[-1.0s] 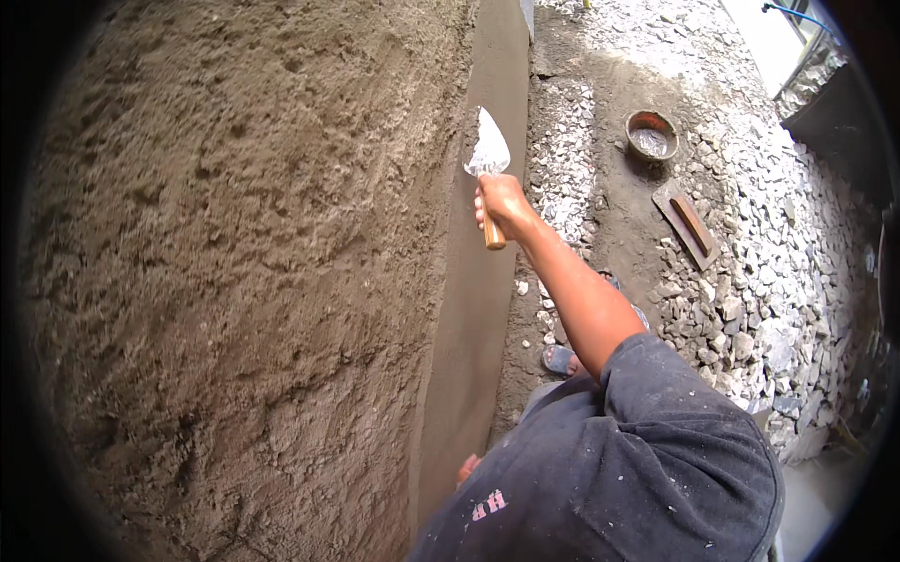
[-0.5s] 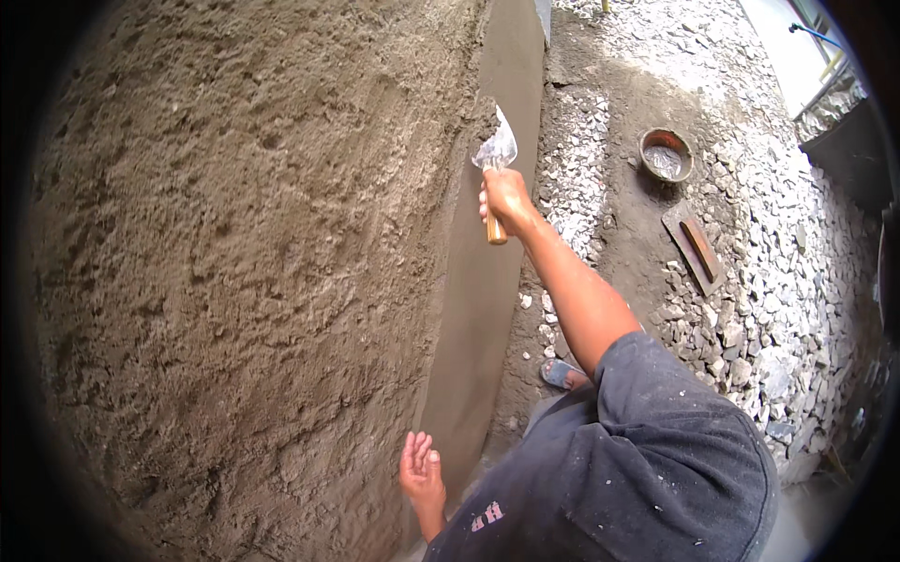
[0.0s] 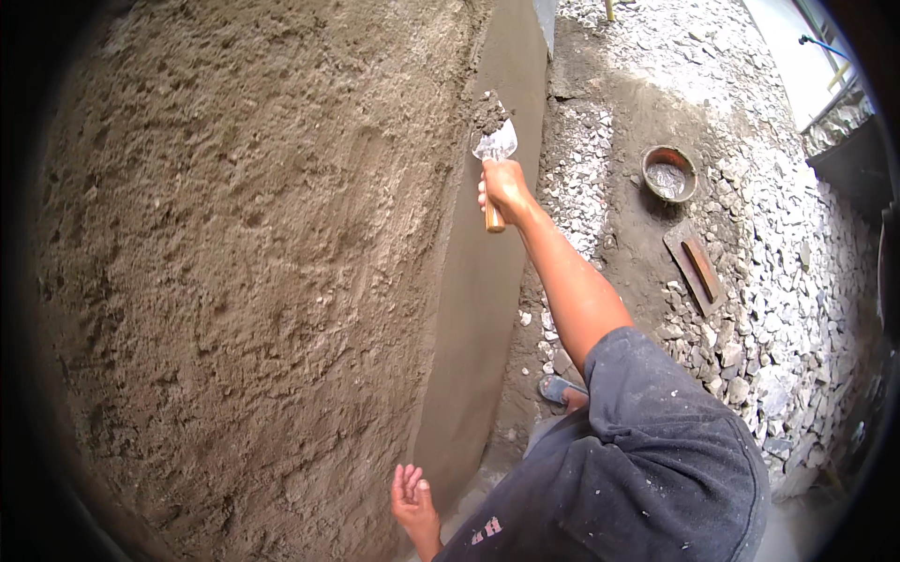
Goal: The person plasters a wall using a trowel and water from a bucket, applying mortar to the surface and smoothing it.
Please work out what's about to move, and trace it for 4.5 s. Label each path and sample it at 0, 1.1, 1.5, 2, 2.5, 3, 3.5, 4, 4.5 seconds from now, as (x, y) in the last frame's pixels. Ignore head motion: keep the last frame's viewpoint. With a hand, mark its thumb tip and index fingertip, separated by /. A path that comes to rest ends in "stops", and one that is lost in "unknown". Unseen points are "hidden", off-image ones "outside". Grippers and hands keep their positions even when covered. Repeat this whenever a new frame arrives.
pointed metal trowel with wooden handle: (494, 143) (483, 142) (538, 183) (501, 68) (509, 44) (508, 28) (518, 18) (506, 55) (491, 73)
left hand: (422, 483)/(399, 467) (465, 456)/(437, 444) (500, 468)/(483, 465) (512, 437)/(492, 432) (487, 402)/(468, 400) (494, 406)/(476, 407) (519, 404)/(500, 408) (523, 403)/(505, 408) (521, 422)/(503, 423)
right hand: (485, 163)/(483, 176) (482, 159)/(482, 176) (531, 200)/(533, 215) (494, 82)/(494, 92) (502, 59)/(500, 71) (502, 42)/(502, 53) (513, 32)/(513, 41) (504, 70)/(504, 84) (490, 90)/(493, 105)

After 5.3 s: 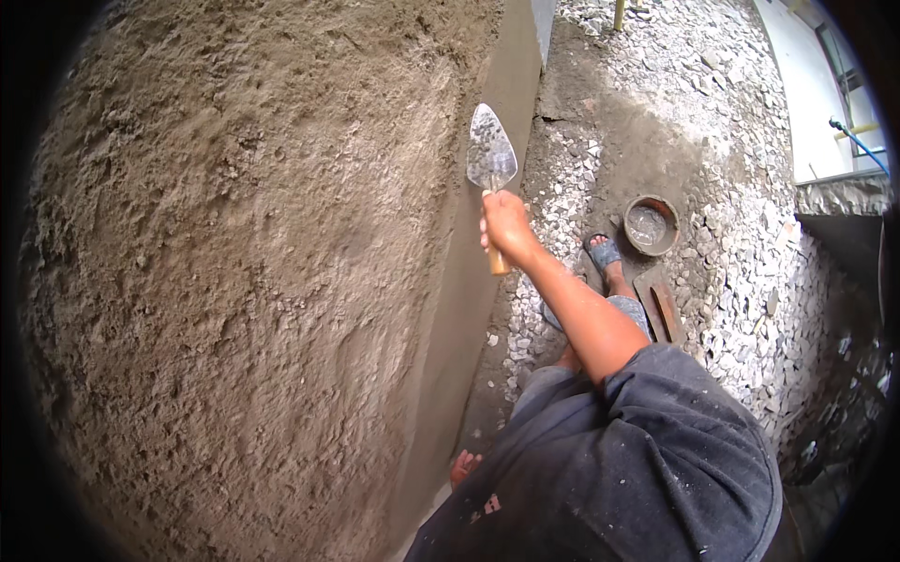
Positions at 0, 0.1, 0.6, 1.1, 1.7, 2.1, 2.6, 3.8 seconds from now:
pointed metal trowel with wooden handle: (492, 167) (482, 188) (542, 166) (531, 39) (533, 2) outside (527, 21) (534, 83)
left hand: (480, 456)/(465, 452) (479, 454)/(464, 449) (475, 442)/(461, 437) (272, 359)/(143, 348) (162, 183)/(63, 170) (158, 171)/(47, 190) (170, 156)/(51, 188) (186, 144)/(52, 178)
right hand: (485, 195)/(485, 214) (478, 214)/(480, 235) (540, 182)/(543, 199) (528, 57)/(527, 68) (528, 15)/(528, 26) (532, 1)/(533, 12) (527, 39)/(530, 53) (542, 108)/(551, 130)

